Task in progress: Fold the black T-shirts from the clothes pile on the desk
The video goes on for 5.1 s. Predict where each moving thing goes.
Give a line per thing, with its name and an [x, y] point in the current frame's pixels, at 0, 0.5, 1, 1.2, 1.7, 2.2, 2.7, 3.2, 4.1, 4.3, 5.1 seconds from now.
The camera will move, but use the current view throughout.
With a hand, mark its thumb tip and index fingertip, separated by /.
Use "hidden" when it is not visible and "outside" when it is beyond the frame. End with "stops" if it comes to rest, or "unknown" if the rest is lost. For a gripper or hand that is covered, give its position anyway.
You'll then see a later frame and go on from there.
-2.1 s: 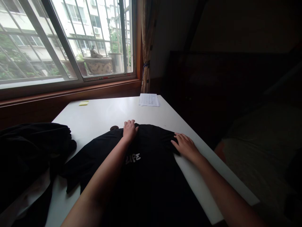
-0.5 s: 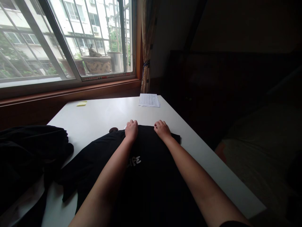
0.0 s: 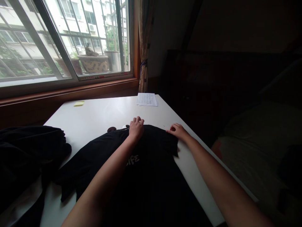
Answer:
black T-shirt with white lettering: [135, 177] [135, 177] [134, 177] [134, 177] [134, 177] [135, 178] [139, 180] [137, 183] [134, 182] [134, 181] [134, 178]
left hand: [142, 125]/[145, 123] [157, 136]/[155, 128] [157, 135]/[154, 127] [157, 134]/[154, 126] [159, 134]/[158, 127] [156, 131]/[156, 124] [103, 140]/[101, 132] [90, 148]/[88, 149] [101, 155]/[102, 144] [101, 154]/[100, 143] [101, 149]/[99, 139]
right hand: [167, 131]/[171, 131] [170, 135]/[174, 135] [171, 129]/[172, 129] [172, 127]/[172, 126] [167, 148]/[166, 138] [169, 151]/[169, 140] [173, 151]/[173, 141] [139, 146]/[139, 137] [110, 158]/[109, 146] [132, 147]/[131, 136] [159, 132]/[157, 125]

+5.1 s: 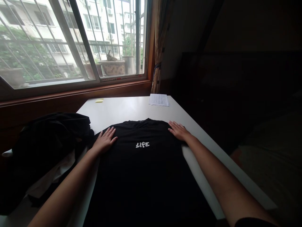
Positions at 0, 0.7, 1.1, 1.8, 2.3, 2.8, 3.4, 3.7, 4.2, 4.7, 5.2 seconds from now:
black T-shirt with white lettering: [143, 167] [142, 163] [141, 161] [141, 160] [143, 161] stops
right hand: [169, 129]/[168, 123] [167, 126]/[165, 120] [165, 125]/[164, 118] [171, 131]/[171, 132] [175, 136]/[174, 136] [175, 135]/[175, 137] [174, 140]/[177, 140] [175, 144]/[177, 145] [178, 143]/[179, 144] [178, 134]/[180, 127] [183, 131]/[183, 132]

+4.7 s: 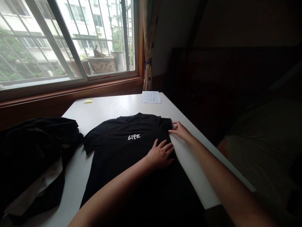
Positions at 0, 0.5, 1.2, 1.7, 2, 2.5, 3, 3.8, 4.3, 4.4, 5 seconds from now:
left hand: [175, 160]/[175, 148] [175, 163]/[177, 152] [152, 137]/[152, 130] [135, 133]/[136, 126] [126, 132]/[126, 125] [110, 129]/[108, 123] [109, 129]/[107, 123] [159, 174]/[160, 164] [164, 165]/[162, 165] [165, 166]/[163, 165] [183, 170]/[184, 156]
right hand: [169, 130]/[171, 124] [175, 127]/[175, 128] [165, 125]/[161, 123] [155, 128]/[155, 123] [157, 128]/[155, 122] [161, 124]/[162, 118] [165, 123]/[165, 119] [171, 143]/[172, 143] [173, 138]/[173, 139] [173, 139]/[174, 139] [172, 135]/[174, 136]

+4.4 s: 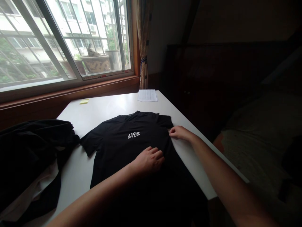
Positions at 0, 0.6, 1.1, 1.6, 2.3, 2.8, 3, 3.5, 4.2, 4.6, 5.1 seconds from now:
black T-shirt with white lettering: [138, 159] [139, 158] [140, 158] [142, 157] [142, 157] [142, 159] [143, 160] [143, 158] stops
left hand: [161, 163]/[159, 163] [179, 166]/[180, 153] [179, 167]/[183, 159] [182, 164]/[181, 163] [183, 161]/[184, 151] [186, 163]/[187, 153] [186, 162]/[187, 152] [181, 151]/[182, 142] [184, 151]/[185, 150] [188, 149]/[184, 150] [190, 146]/[188, 147]
right hand: [170, 136]/[170, 136] [169, 132]/[170, 133] [167, 130]/[168, 130] [168, 128]/[168, 128] [168, 128]/[170, 127] [182, 135]/[182, 136] [188, 146]/[190, 148] [194, 161]/[196, 160] [203, 162]/[202, 163] [208, 168]/[206, 171] [213, 168]/[213, 169]

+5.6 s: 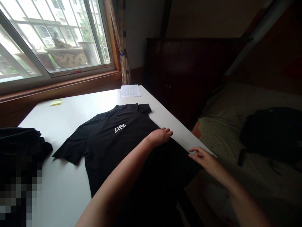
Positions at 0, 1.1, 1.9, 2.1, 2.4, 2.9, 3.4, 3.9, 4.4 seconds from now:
left hand: [170, 138]/[170, 136] [169, 140]/[169, 140] [158, 134]/[159, 127] [161, 135]/[161, 127] [162, 136]/[162, 128] [166, 135]/[165, 136] [170, 136]/[168, 137] [170, 134]/[168, 135] [169, 134]/[169, 134]
right hand: [190, 155]/[189, 153] [192, 155]/[191, 156] [192, 155]/[192, 158] [191, 152]/[190, 155] [172, 146]/[166, 142] [181, 146]/[178, 148] [184, 149]/[181, 148] [186, 150]/[185, 152] [187, 149]/[187, 149]

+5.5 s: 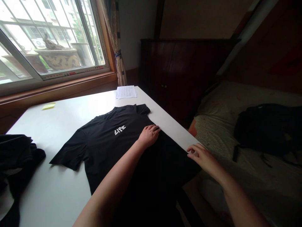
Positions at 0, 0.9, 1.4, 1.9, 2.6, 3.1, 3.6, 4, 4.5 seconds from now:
left hand: [158, 134]/[161, 130] [163, 139]/[166, 132] [165, 142]/[169, 136] [168, 143]/[170, 135] [168, 142]/[170, 135] [170, 144]/[174, 136] [177, 151]/[179, 143] [136, 143]/[138, 134] [84, 153]/[87, 143]
right hand: [189, 154]/[188, 153] [173, 138]/[172, 139] [175, 138]/[174, 140] [177, 138]/[177, 139] [188, 149]/[188, 151] [189, 151]/[190, 153] [189, 151]/[193, 153] [179, 139]/[176, 139] [162, 145]/[159, 137]

